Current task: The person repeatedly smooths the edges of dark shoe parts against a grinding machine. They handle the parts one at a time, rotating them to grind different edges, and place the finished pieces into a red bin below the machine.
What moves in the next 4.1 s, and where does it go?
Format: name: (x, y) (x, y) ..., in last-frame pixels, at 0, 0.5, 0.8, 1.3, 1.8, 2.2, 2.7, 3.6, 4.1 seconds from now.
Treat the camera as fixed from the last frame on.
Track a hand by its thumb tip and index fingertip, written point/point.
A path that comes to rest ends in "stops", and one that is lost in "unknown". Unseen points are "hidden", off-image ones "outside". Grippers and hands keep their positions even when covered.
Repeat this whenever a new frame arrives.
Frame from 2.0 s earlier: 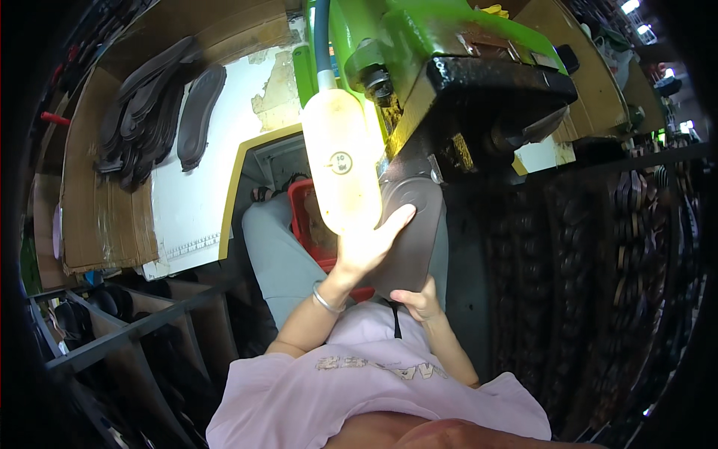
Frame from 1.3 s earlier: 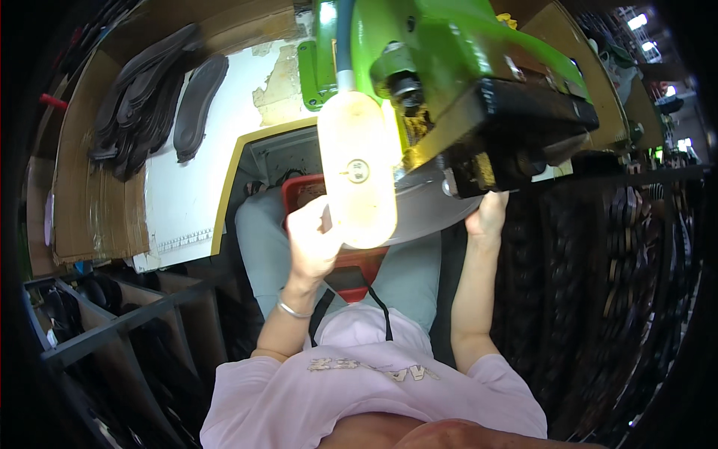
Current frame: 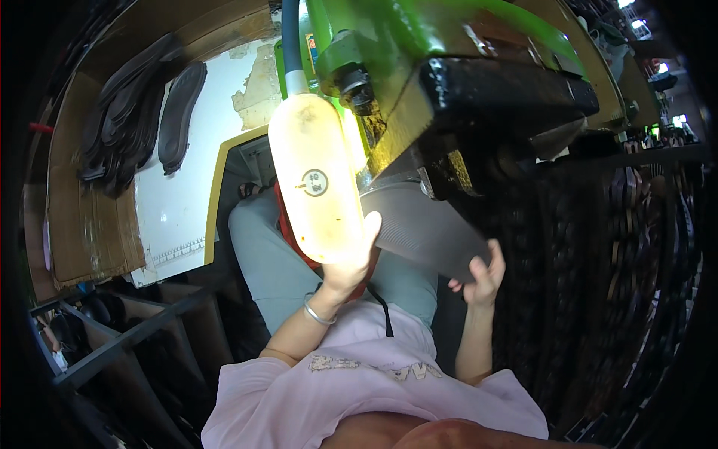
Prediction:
dark brown shoe sole: (424, 230) (355, 221) (370, 233) (507, 154) (483, 72) hidden hidden hidden hidden
dark brown shoe sole: (178, 116) (178, 116) (178, 116) (193, 103) (219, 179) (397, 255) (395, 241) (349, 234) (391, 238)
left hand: (367, 218)/(359, 202) (286, 236)/(278, 219) (326, 269)/(318, 265) (213, 148)/(194, 140) (229, 206)/(208, 187) (365, 250)/(347, 203) (387, 216)/(384, 205) (303, 259)/(298, 247) (374, 203)/(369, 190)
right hand: (474, 257)/(474, 245) (421, 195)/(421, 166) (375, 209)/(382, 180) (549, 163)/(555, 148) (408, 122)/(434, 104) (406, 280)/(413, 253) (379, 284)/(379, 259) (408, 205)/(415, 163) (387, 251)/(391, 225)

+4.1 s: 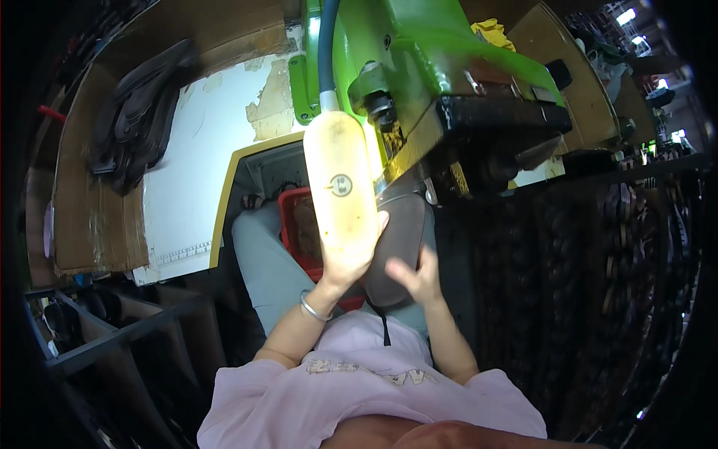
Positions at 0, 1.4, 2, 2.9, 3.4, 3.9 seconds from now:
dark brown shoe sole: (396, 249) (373, 255) (509, 94) hidden hidden hidden
dark brown shoe sole: hidden hidden hidden (169, 204) (394, 258) (418, 244)
left hand: (379, 217)/(374, 205) (359, 289)/(351, 282) (163, 125)/(138, 114) (159, 242)/(137, 242) (395, 246)/(396, 235) (385, 228)/(384, 218)
right hand: (389, 264)/(393, 240) (370, 214)/(385, 186) (504, 117)/(525, 113) (389, 211)/(393, 200) (384, 293)/(385, 271) (448, 276)/(459, 259)

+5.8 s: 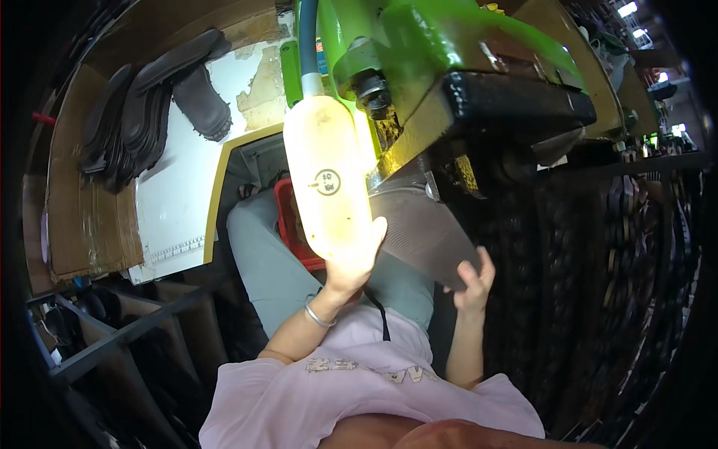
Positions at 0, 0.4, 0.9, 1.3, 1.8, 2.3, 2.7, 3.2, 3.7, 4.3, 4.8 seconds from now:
dark brown shoe sole: (424, 236) (424, 208) (421, 214) (365, 226) (387, 251) (495, 71) (492, 79) hidden hidden hidden hidden
dark brown shoe sole: (202, 102) (202, 102) (202, 102) (202, 102) (202, 102) (192, 90) (182, 148) (321, 245) (335, 266) (395, 239) (425, 217)
left hand: (373, 222)/(364, 201) (383, 216)/(379, 197) (363, 228)/(355, 208) (308, 233)/(303, 220) (383, 283)/(379, 269) (199, 118)/(185, 115) (175, 191)/(175, 185) (285, 268)/(274, 249) (303, 266)/(296, 204) (396, 216)/(392, 200) (364, 217)/(355, 196)
right hand: (454, 270)/(456, 254) (489, 202)/(489, 189) (492, 188)/(491, 172) (420, 198)/(426, 159) (379, 207)/(389, 180) (504, 106)/(517, 99) (421, 132)/(426, 116) (379, 238)/(375, 232) (374, 248)/(396, 197) (378, 289)/(378, 264) (487, 211)/(490, 192)

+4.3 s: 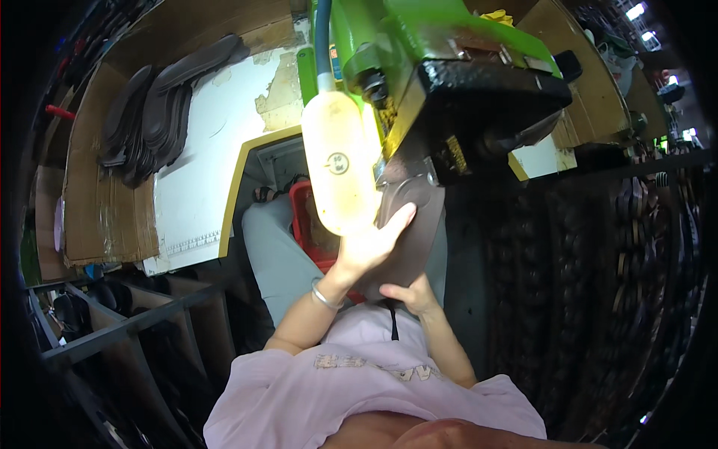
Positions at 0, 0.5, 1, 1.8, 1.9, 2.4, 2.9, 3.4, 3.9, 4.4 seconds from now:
dark brown shoe sole: (404, 238) (432, 214) (357, 229) (438, 227) (444, 215) (338, 220) (394, 243) (511, 64) (500, 80) hidden
dark brown shoe sole: (195, 64) (195, 64) (195, 64) (195, 64) (195, 64) (195, 64) (195, 64) (195, 64) (202, 79) (390, 250)
left hand: (404, 215)/(401, 200) (373, 215)/(365, 196) (315, 263)/(315, 251) (382, 219)/(375, 201) (379, 212)/(372, 194) (284, 222)/(279, 203) (383, 291)/(375, 285) (216, 78)/(215, 73) (183, 89)/(190, 80) (387, 229)/(381, 209)
right hand: (387, 288)/(388, 264) (494, 211)/(497, 193) (418, 198)/(424, 167) (495, 236)/(496, 220) (504, 196)/(501, 182) (424, 193)/(421, 175) (381, 201)/(388, 181) (531, 133)/(551, 124) (491, 101)/(518, 110) (401, 294)/(393, 267)

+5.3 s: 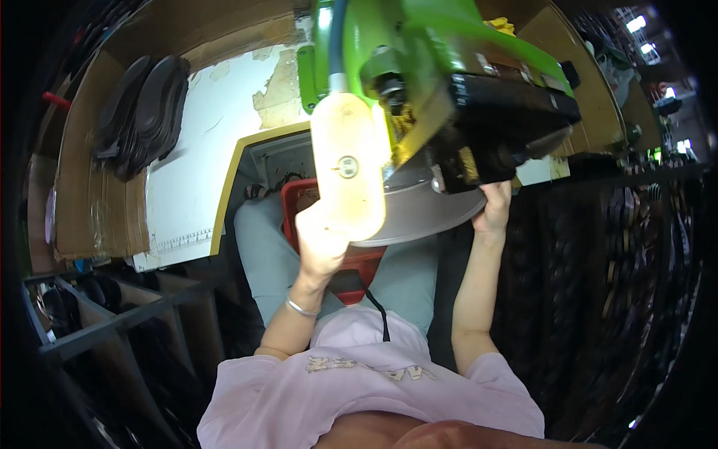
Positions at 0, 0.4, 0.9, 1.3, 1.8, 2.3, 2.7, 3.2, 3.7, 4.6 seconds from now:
dark brown shoe sole: (409, 213) (332, 234) (426, 205) (377, 221) (374, 248) (423, 245) (393, 214) (391, 218) (405, 223) (429, 210)
left hand: (355, 210)/(352, 191) (278, 241)/(276, 226) (375, 217)/(371, 205) (314, 218)/(313, 203) (365, 260)/(364, 231) (374, 218)/(372, 209) (333, 229)/(323, 205) (357, 227)/(346, 214) (345, 225)/(345, 218) (369, 218)/(365, 204)
right hand: (482, 175)/(487, 157) (404, 206)/(414, 166) (490, 168)/(498, 155) (448, 185)/(458, 163) (384, 206)/(396, 180) (449, 288)/(451, 277) (455, 199)/(457, 180) (473, 192)/(476, 171) (470, 178)/(471, 161) (486, 182)/(489, 166)

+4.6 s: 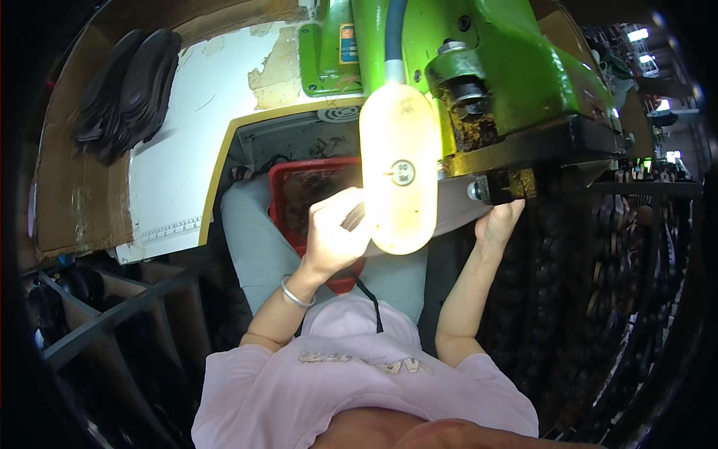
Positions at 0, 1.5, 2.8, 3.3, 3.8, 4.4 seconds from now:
dark brown shoe sole: (440, 207) (371, 255) (378, 230) (395, 215) (328, 230) (395, 216)
left hand: (376, 211)/(372, 196) (348, 273)/(343, 267) (351, 202)/(328, 201) (357, 202)/(347, 182) (284, 236)/(264, 229) (326, 232)/(315, 223)
right hand: (491, 180)/(494, 165) (390, 198)/(419, 167) (450, 194)/(448, 183) (459, 194)/(459, 187) (400, 208)/(405, 188) (465, 209)/(462, 197)

